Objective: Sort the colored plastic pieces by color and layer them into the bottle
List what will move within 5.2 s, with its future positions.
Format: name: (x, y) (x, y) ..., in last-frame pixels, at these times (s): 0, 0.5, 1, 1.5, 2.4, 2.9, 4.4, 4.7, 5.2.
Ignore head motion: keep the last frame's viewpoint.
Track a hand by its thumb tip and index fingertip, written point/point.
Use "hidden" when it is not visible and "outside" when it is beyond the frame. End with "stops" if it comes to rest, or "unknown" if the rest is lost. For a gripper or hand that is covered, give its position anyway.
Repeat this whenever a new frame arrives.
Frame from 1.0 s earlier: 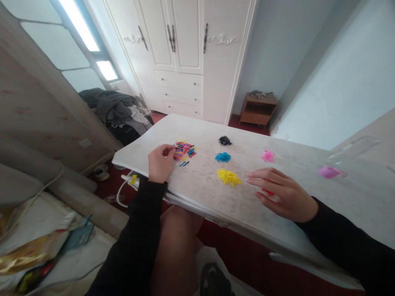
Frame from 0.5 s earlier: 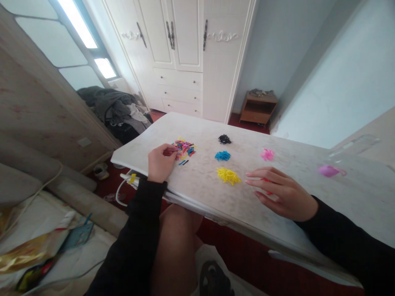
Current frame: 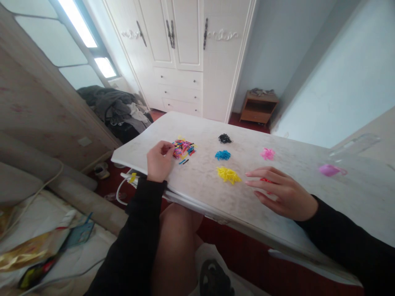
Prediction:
small black plastic piece: hidden hidden hidden hidden hidden hidden (222, 173) (232, 178) (237, 189)
left hand: (173, 149)/(174, 148) (172, 149)/(172, 148) (177, 151)/(176, 150) (180, 155)/(179, 153) (179, 150)/(174, 150) (237, 176)/(227, 170) (235, 175)/(222, 171) (241, 182)/(227, 175) (243, 193)/(236, 177)
right hand: (258, 190)/(245, 186) (257, 191)/(245, 188) (257, 191)/(246, 190) (256, 192)/(245, 192) (255, 193)/(246, 192) (254, 193)/(242, 182) (249, 194)/(235, 180) (249, 200)/(235, 185) (248, 210)/(232, 194)

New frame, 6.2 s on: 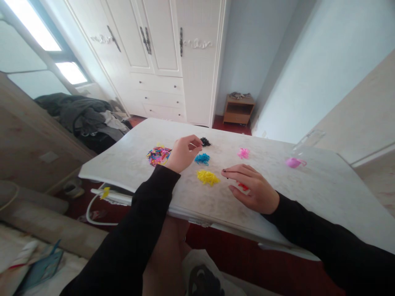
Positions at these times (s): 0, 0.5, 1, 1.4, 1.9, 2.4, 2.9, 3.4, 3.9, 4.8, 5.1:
small black plastic piece: (224, 170) (224, 171) (198, 139) (198, 145) hidden hidden hidden hidden hidden hidden hidden
left hand: (203, 149)/(202, 147) (225, 173)/(224, 175) (197, 140)/(196, 139) (198, 145)/(198, 142) (198, 148)/(199, 144) (207, 160)/(208, 151) (205, 162)/(209, 156) (162, 150)/(162, 150) (164, 151)/(165, 153) (161, 151)/(159, 151) (159, 186)/(161, 184)
right hand: (230, 186)/(219, 175) (229, 188)/(218, 177) (230, 189)/(221, 182) (230, 191)/(221, 186) (229, 193)/(221, 190) (229, 194)/(222, 193) (229, 194)/(222, 193) stops

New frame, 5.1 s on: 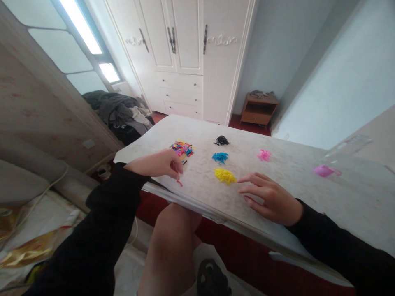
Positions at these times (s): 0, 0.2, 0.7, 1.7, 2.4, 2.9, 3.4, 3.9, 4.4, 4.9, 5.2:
small red plastic piece: (180, 183) (181, 184) (200, 182) (249, 178) (264, 171) hidden hidden hidden hidden hidden hidden
small black plastic piece: hidden hidden hidden (245, 176) (247, 171) (242, 166) (239, 162) (238, 162) stops
small pink plastic piece: hidden hidden hidden hidden hidden hidden (240, 168) (240, 172) (244, 168) (263, 153) hidden
left hand: (179, 178)/(180, 176) (178, 186)/(179, 186) (184, 164)/(183, 166) (249, 182)/(251, 165) (241, 173)/(246, 164) (238, 166)/(243, 168) (244, 167)/(240, 166) (243, 169)/(244, 168) (246, 170)/(246, 171) (241, 162)/(236, 163) (240, 162)/(235, 163)
right hand: (247, 197)/(240, 196) (247, 197)/(239, 196) (247, 198)/(239, 197) (250, 180)/(247, 179) (268, 168)/(268, 171) (269, 173)/(270, 177) (252, 194)/(243, 181) (249, 194)/(237, 177) (251, 190)/(238, 173) (267, 164)/(262, 157) (264, 166)/(258, 161)

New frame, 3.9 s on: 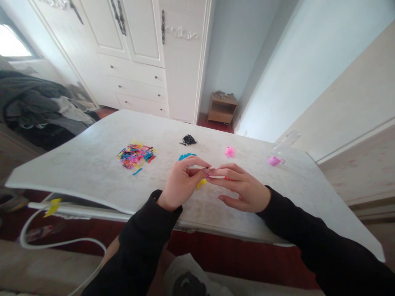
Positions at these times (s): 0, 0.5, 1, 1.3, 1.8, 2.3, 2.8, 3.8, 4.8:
small black plastic piece: (205, 163) (204, 163) (203, 162) (203, 162) (200, 158) (177, 137) (181, 141) hidden hidden
small pink plastic piece: (209, 174) (212, 170) (229, 151) hidden hidden hidden hidden hidden hidden
left hand: (211, 171)/(212, 170) (214, 172)/(214, 172) (208, 163)/(204, 165) (208, 164)/(203, 165) (203, 161)/(201, 161) (178, 136)/(180, 137) (178, 141)/(183, 141) (133, 140)/(138, 145) (142, 150)/(145, 152)
right hand: (219, 197)/(205, 181) (220, 192)/(206, 176) (233, 160)/(228, 155) (230, 163)/(225, 159) (229, 163)/(226, 161) (228, 167)/(224, 165) (227, 169)/(224, 167) (227, 170)/(224, 168) (228, 174)/(222, 174)

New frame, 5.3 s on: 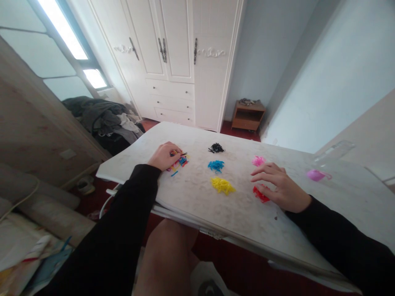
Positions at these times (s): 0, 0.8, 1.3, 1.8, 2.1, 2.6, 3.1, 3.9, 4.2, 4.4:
small yellow plastic piece: hidden hidden hidden hidden hidden hidden (240, 173) (241, 177) (226, 181) hidden
left hand: (180, 154)/(182, 157) (183, 156)/(187, 155) (184, 157)/(186, 157) (181, 150)/(181, 153) (178, 150)/(180, 152) (213, 161)/(215, 165) (239, 174)/(242, 175) (244, 178)/(239, 177) (228, 179)/(229, 182) (227, 182)/(229, 177)
right hand: (257, 185)/(252, 185) (256, 185)/(251, 187) (256, 186)/(251, 188) (256, 187)/(251, 189) (256, 187)/(251, 189) (255, 186)/(249, 183) (252, 198)/(241, 183) (254, 197)/(242, 184) (255, 194)/(242, 182) (255, 192)/(244, 184)

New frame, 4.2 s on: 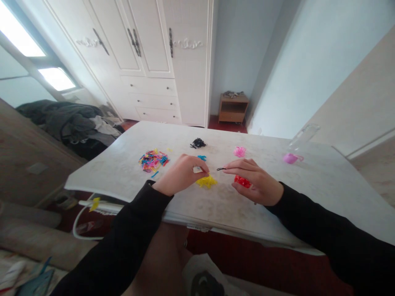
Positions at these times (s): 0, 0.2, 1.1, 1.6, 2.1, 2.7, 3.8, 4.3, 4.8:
small black plastic piece: (221, 169) (222, 170) (192, 145) hidden hidden hidden hidden hidden hidden
left hand: (208, 173)/(209, 175) (207, 176)/(209, 171) (192, 141)/(193, 143) (169, 137)/(173, 136) (159, 153)/(163, 151) (163, 154)/(161, 155) stops
right hand: (233, 184)/(220, 174) (233, 182)/(222, 175) (236, 179)/(226, 172) (236, 180)/(225, 174) (236, 181)/(225, 177) (236, 181)/(227, 179) (236, 183)/(226, 182) stops

